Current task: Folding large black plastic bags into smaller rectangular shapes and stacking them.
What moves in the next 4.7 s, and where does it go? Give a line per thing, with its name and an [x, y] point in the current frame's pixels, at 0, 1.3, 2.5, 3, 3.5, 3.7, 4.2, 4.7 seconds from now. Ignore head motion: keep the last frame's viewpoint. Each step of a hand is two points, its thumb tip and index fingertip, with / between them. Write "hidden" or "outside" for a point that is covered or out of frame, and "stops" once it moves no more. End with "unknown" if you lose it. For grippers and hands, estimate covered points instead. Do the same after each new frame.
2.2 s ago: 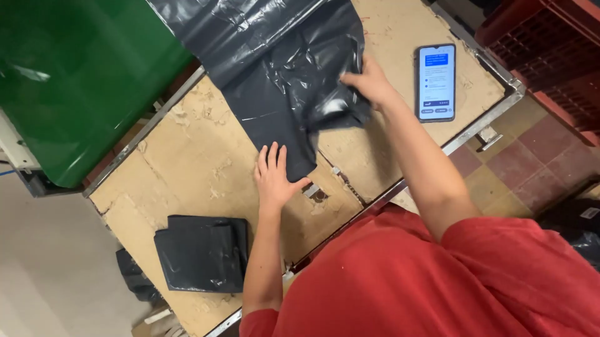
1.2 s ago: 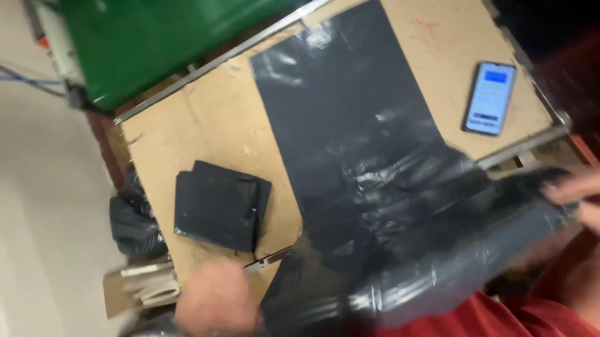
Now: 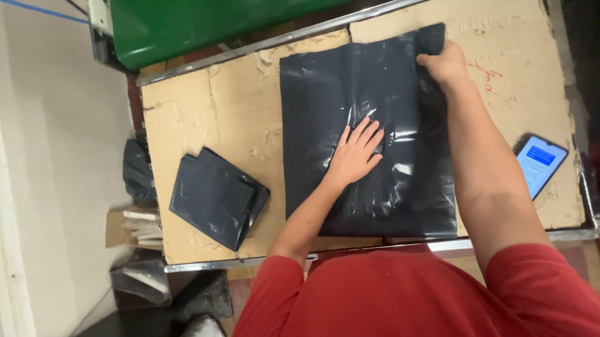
large black plastic bag: [367, 136] [363, 203] [404, 201] [409, 237] [348, 215] [341, 225] [192, 199] [210, 202]
folded black plastic bag: [217, 198] [217, 198] [217, 198] [217, 198] [221, 189] [225, 192] [223, 235] hidden
left hand: [378, 154]/[381, 133] [323, 255]/[318, 251] [368, 174]/[354, 170] [363, 240]/[347, 235] [166, 194]/[157, 188] [173, 190]/[174, 185] [134, 213]/[162, 200] [169, 197]/[165, 196]
right hand: [418, 59]/[421, 53] [329, 260]/[329, 227] [424, 240]/[411, 234] [424, 233]/[439, 227] [369, 223]/[374, 218] [358, 228]/[361, 226] [216, 211]/[223, 203] [234, 212]/[244, 205]

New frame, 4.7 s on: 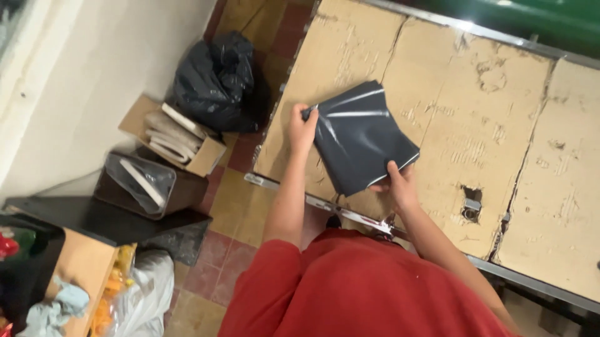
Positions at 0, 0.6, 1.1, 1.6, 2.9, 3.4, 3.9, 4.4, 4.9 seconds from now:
large black plastic bag: [362, 137] [374, 135] [382, 156] [583, 237] hidden hidden hidden hidden hidden
left hand: [315, 109]/[306, 106] [349, 123]/[335, 96] [387, 132]/[386, 114] [531, 221]/[531, 183] outside [544, 274]/[541, 275] [413, 218]/[415, 217] [378, 130]/[380, 132] [422, 27]/[419, 41]
right hand: [391, 158]/[397, 158] [330, 198]/[325, 168] [400, 157]/[447, 123] outside unknown

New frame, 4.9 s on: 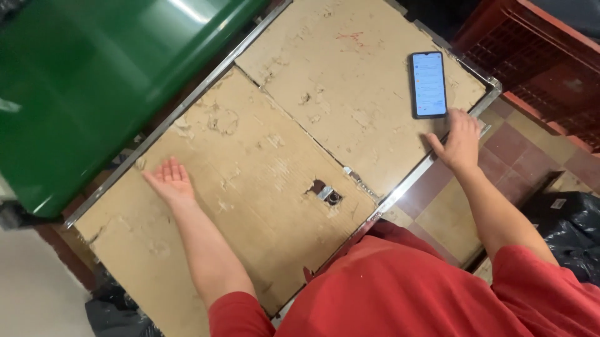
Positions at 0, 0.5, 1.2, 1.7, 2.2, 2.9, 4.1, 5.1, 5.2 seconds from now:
large black plastic bag: hidden [76, 44] [124, 182] [195, 272] [181, 216] [201, 230] [208, 233] [234, 257] [234, 262]
large black plastic bag: hidden outside [282, 73] [314, 160] stops
left hand: [141, 172]/[160, 166] [114, 157]/[140, 148] [149, 295]/[153, 279] outside [193, 305]/[186, 317] [222, 232]/[189, 225] [158, 241]/[182, 216] [241, 319]/[234, 326] [257, 324]/[252, 329]
right hand: [425, 134]/[449, 108] [289, 49]/[281, 59] [305, 149]/[302, 153] [311, 230]/[307, 224] [265, 199]/[271, 188] [196, 162]/[198, 140] [183, 176]/[167, 137] [277, 314]/[241, 297] [271, 315]/[239, 307]

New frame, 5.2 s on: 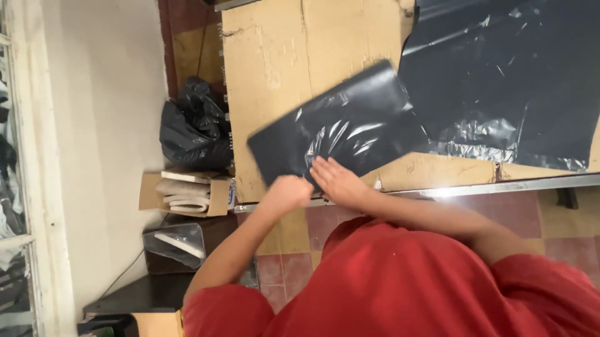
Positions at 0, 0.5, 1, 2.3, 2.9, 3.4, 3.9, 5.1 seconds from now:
large black plastic bag: [333, 131] [350, 129] [300, 131] stops
large black plastic bag: [502, 75] [502, 75] [530, 52] [568, 43] outside [479, 39] [504, 7] [519, 59]
left hand: [309, 195]/[302, 195] [297, 131]/[298, 132] [325, 122]/[309, 103] [441, 124]/[446, 125] [553, 236]/[498, 221] [389, 36]/[378, 35] [432, 15]/outside [380, 37]/[396, 45]
right hand: [325, 196]/[310, 169] [379, 145]/[375, 151] [565, 131]/outside [488, 166]/[487, 169] outside [556, 25]/[567, 27] outside outside

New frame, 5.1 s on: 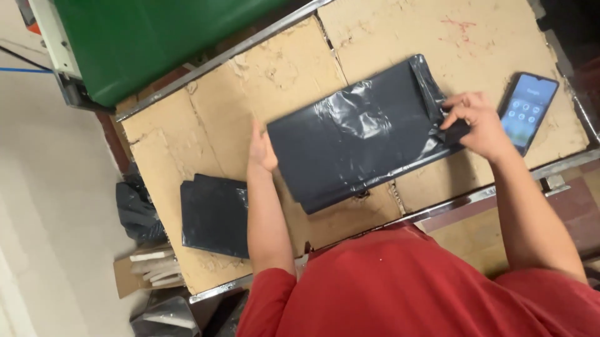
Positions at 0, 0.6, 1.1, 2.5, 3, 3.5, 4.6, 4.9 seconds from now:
large black plastic bag: [361, 131] [364, 135] [393, 150] [217, 218] [225, 233] [532, 176] outside outside
left hand: [257, 120]/[277, 117] [338, 208]/[331, 200] [344, 126]/[353, 154] [174, 221]/[169, 226] [211, 221]/[195, 207] [469, 182]/[449, 134] outside outside
right hand: [448, 129]/[443, 128] [367, 198]/[355, 172] [413, 193]/[407, 201] [231, 212]/[237, 199] [232, 232]/[236, 185] [595, 186]/[599, 175] outside outside

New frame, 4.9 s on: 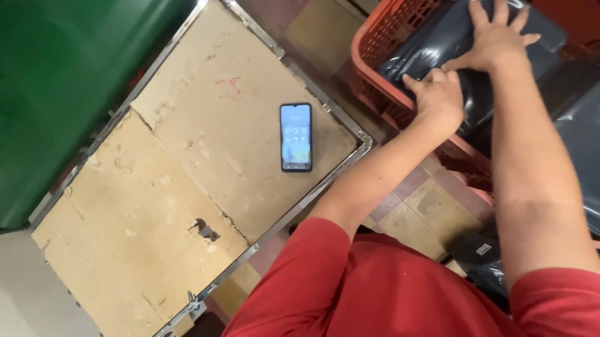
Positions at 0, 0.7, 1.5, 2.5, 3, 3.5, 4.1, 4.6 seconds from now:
large black plastic bag: [469, 61] [436, 83] hidden hidden hidden hidden hidden hidden
left hand: [461, 113]/[442, 67] [222, 228]/[222, 224] [138, 298]/[139, 294] [132, 257]/[133, 254] [133, 253]/[133, 252] [130, 250]/[132, 248] [74, 208]/[85, 205] [39, 192]/[56, 186]
right hand: [444, 68]/outside [302, 187]/[296, 171] [287, 192]/[292, 179] [258, 176]/[272, 161] [259, 169]/[276, 152] [265, 174]/[286, 151] [165, 143]/[178, 126] [118, 84]/[129, 82]

